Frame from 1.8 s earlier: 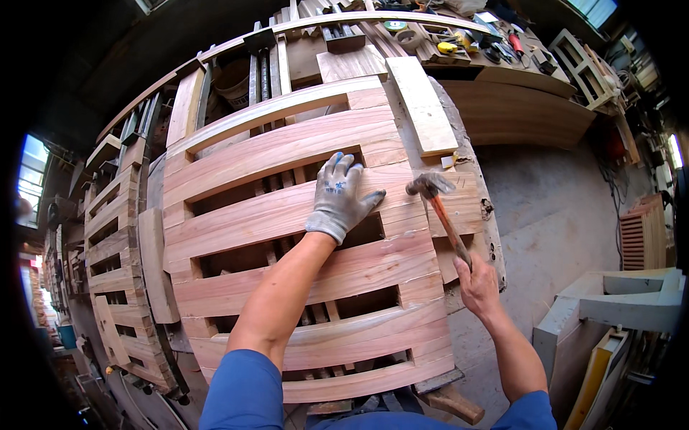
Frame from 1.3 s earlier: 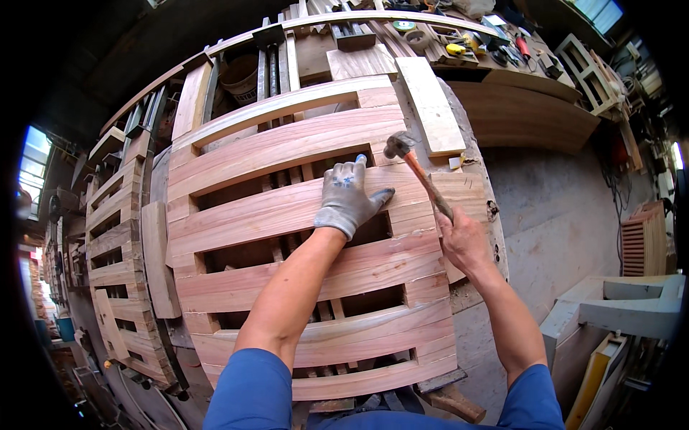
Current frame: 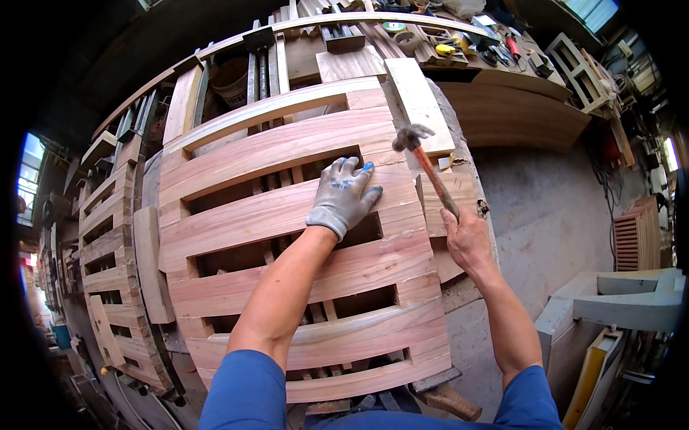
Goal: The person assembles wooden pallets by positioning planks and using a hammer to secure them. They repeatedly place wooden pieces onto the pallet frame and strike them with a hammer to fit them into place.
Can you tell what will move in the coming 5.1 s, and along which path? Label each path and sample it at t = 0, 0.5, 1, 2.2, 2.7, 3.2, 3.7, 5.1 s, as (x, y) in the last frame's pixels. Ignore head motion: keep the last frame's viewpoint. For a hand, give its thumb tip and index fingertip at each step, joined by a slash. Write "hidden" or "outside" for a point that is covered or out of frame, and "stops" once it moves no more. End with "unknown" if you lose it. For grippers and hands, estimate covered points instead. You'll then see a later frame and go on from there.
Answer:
claw hammer with orange handle: (431, 174) (432, 185) (432, 185) (419, 155) (413, 160) (413, 148) (412, 106) (446, 130)
left hand: (377, 190)/(369, 166) (378, 190)/(368, 166) (381, 185)/(357, 141) (386, 178)/(360, 139) (387, 178)/(361, 140) (387, 179)/(359, 136) (388, 179)/(357, 133) (385, 175)/(354, 134)
right hand: (443, 212)/(455, 221) (446, 221)/(459, 228) (445, 224)/(457, 231) (433, 190)/(446, 198) (430, 195)/(442, 203) (429, 184)/(439, 192) (421, 137)/(429, 148) (456, 174)/(463, 177)

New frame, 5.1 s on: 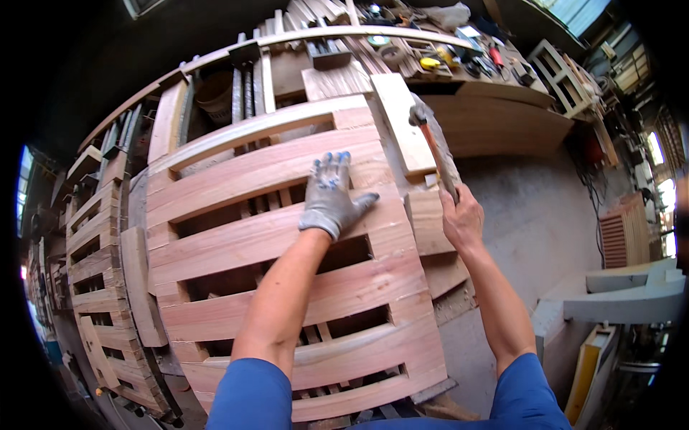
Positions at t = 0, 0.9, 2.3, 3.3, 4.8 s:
claw hammer with orange handle: (434, 150) (453, 253) stops
wooden clamp crank handle: (446, 410) (446, 410) (398, 397) (407, 400) (428, 404)
left hand: (373, 196)/(342, 156) (377, 296)/(368, 264) (373, 380)/(365, 362) (383, 416)/(373, 406) (439, 423)/(436, 410)
right hand: (444, 194)/(450, 196) (454, 411)/(471, 399) (443, 353)/(442, 358) (440, 344)/(444, 349) (392, 371)/(385, 378)

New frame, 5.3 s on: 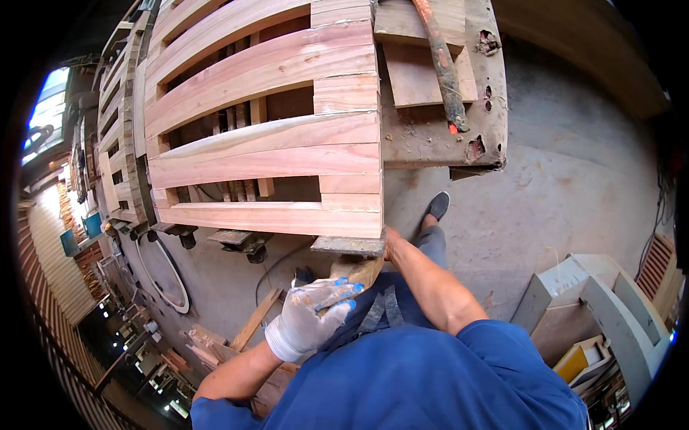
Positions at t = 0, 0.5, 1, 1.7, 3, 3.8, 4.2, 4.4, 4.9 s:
wooden clamp crank handle: (356, 271) (360, 269) (365, 285) (374, 316) (355, 284) (352, 291) stops
left hand: (346, 307)/(354, 288) (383, 303)/(387, 284) (381, 288)/(380, 265) (342, 271)/(328, 254) (311, 302)/(309, 299) (464, 41)/(391, 44) (468, 43)/(407, 46) (470, 42)/(405, 46) (467, 48)/(395, 42)
right hand: (367, 222)/(360, 228) (368, 222)/(372, 231) (523, 251)/(523, 250) (543, 247)/(544, 245) (552, 41)/(552, 40) outside unknown

